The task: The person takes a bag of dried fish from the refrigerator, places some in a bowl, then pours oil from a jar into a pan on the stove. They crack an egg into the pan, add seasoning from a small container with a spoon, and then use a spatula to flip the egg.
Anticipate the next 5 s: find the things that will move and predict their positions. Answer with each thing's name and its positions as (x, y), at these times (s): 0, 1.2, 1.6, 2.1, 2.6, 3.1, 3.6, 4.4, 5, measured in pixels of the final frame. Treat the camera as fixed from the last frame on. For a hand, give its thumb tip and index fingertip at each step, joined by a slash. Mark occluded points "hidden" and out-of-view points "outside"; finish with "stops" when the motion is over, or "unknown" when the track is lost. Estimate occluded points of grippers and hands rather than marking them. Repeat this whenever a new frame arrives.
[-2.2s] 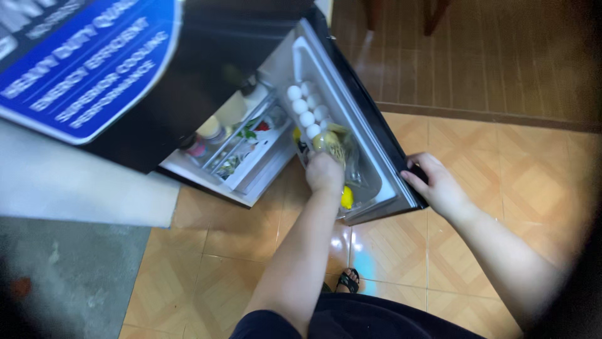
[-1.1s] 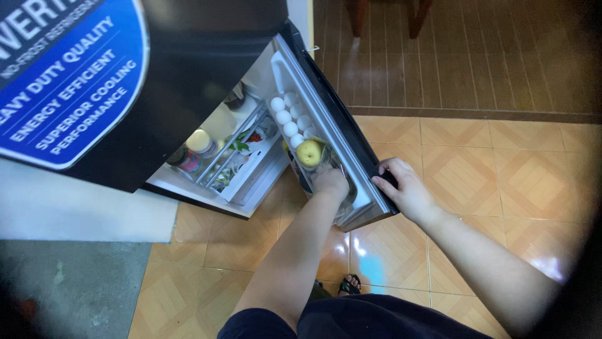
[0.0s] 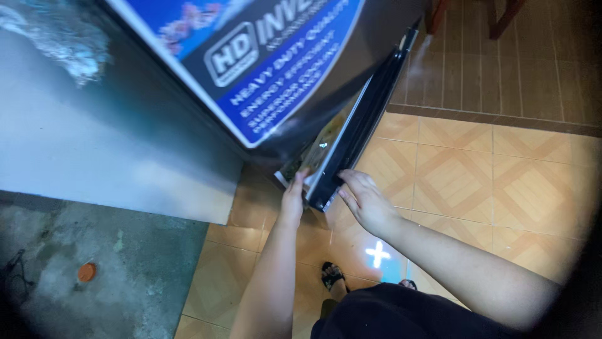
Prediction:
left hand: (297, 173)/(308, 169) (359, 223)/(370, 214) (396, 240)/(407, 233) (526, 243)/(537, 244) outside outside outside outside unknown
right hand: (339, 193)/(340, 175) (452, 292)/(457, 273) outside/(487, 338) outside outside outside outside outside unknown

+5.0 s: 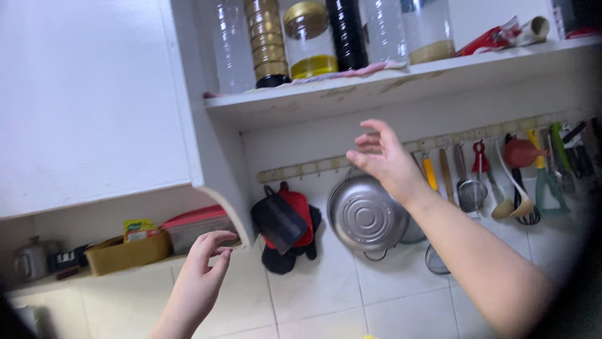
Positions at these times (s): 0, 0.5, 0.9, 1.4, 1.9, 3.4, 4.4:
clear jar of yellow oil: (310, 47) (310, 47) (307, 55) (303, 52) (302, 56) (325, 42) outside
gold jar lid: (306, 17) (306, 17) (305, 23) (298, 23) (293, 24) (371, 16) outside
left hand: (230, 251)/(233, 238) (263, 212)/(265, 199) (265, 206)/(266, 194) (256, 212)/(259, 201) (239, 203)/(244, 193) (298, 71)/(282, 75) outside
right hand: (353, 158)/(363, 125) (347, 87)/(363, 58) (283, 67)/(326, 26) (282, 76)/(318, 31) (280, 32)/outside (357, 1)/outside outside

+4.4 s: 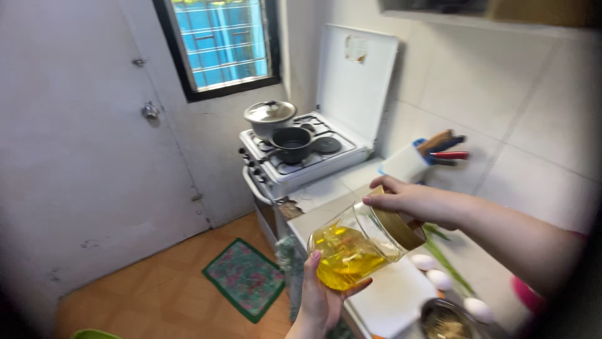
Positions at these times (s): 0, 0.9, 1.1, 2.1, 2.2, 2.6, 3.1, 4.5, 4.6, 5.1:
clear jar of yellow oil: (356, 247) (246, 138) (244, 131) (250, 122) (255, 131) (259, 136) (258, 137) (264, 134) stops
gold jar lid: (397, 218) (259, 112) (256, 106) (253, 99) (248, 95) (256, 86) (292, 105) (298, 116) stops
left hand: (313, 252)/(339, 238) (222, 144)/(240, 141) (224, 136)/(239, 133) (238, 124)/(258, 129) (239, 124)/(259, 129) (239, 130)/(258, 137) (235, 131)/(254, 138) (242, 124)/(256, 136) stops
right hand: (364, 198)/(372, 189) (248, 111)/(262, 107) (245, 102)/(265, 106) (251, 106)/(269, 104) (249, 109)/(262, 97) (267, 111)/(268, 88) (303, 113)/(313, 105) (307, 121)/(317, 119) stops

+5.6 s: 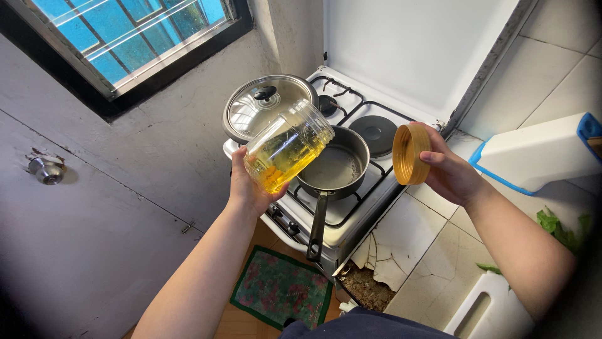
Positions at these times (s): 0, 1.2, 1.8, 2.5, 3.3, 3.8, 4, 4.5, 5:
clear jar of yellow oil: (288, 147) (304, 137) (292, 129) (341, 128) outside outside outside outside hidden
gold jar lid: (411, 153) (418, 158) (425, 142) (366, 68) outside hidden outside hidden hidden
left hand: (242, 147)/(268, 149) (260, 136)/(282, 139) (250, 142)/(277, 139) (298, 115)/(349, 124) outside outside outside outside unknown
right hand: (424, 155)/(411, 123) (432, 159)/(420, 131) (445, 131)/(420, 120) (361, 102)/(340, 32) outside outside unknown

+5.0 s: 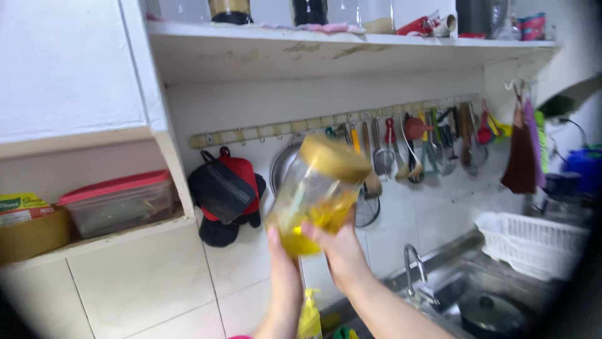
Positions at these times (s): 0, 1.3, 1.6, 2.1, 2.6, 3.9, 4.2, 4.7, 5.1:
white cabinet door: (61, 66) hidden hidden hidden hidden hidden hidden (93, 74) (102, 19)
left hand: (269, 229)/(286, 210) (203, 323)/(198, 305) outside outside outside outside outside outside outside

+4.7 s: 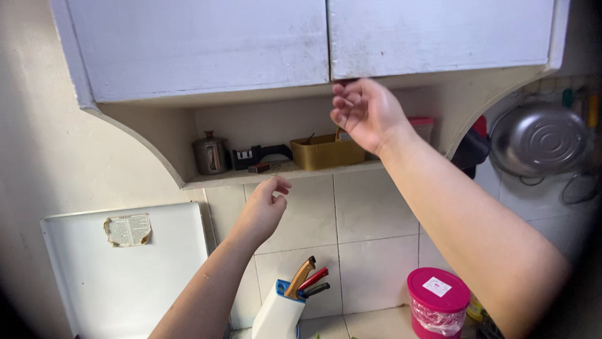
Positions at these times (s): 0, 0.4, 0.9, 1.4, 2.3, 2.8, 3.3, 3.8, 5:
white cabinet door: (440, 38) outside outside outside (441, 57) hidden hidden hidden hidden
small glass seasoning jar: hidden (361, 49) (361, 40) (367, 153) (355, 249) (327, 329) outside outside outside
black seasoning cap with spoon: hidden (359, 5) outside (369, 94) (353, 201) (334, 304) outside outside hidden
left hand: (282, 201)/(288, 189) (293, 174)/(302, 167) (311, 165)/(319, 157) (370, 142)/(362, 129) (365, 242)/(355, 224) outside/(309, 303) outside outside outside
right hand: (351, 84)/(345, 83) (487, 52)/(519, 10) (346, 46)/(387, 1) (377, 157)/(381, 109) (391, 97)/(390, 61) (323, 286)/(336, 289) outside outside outside

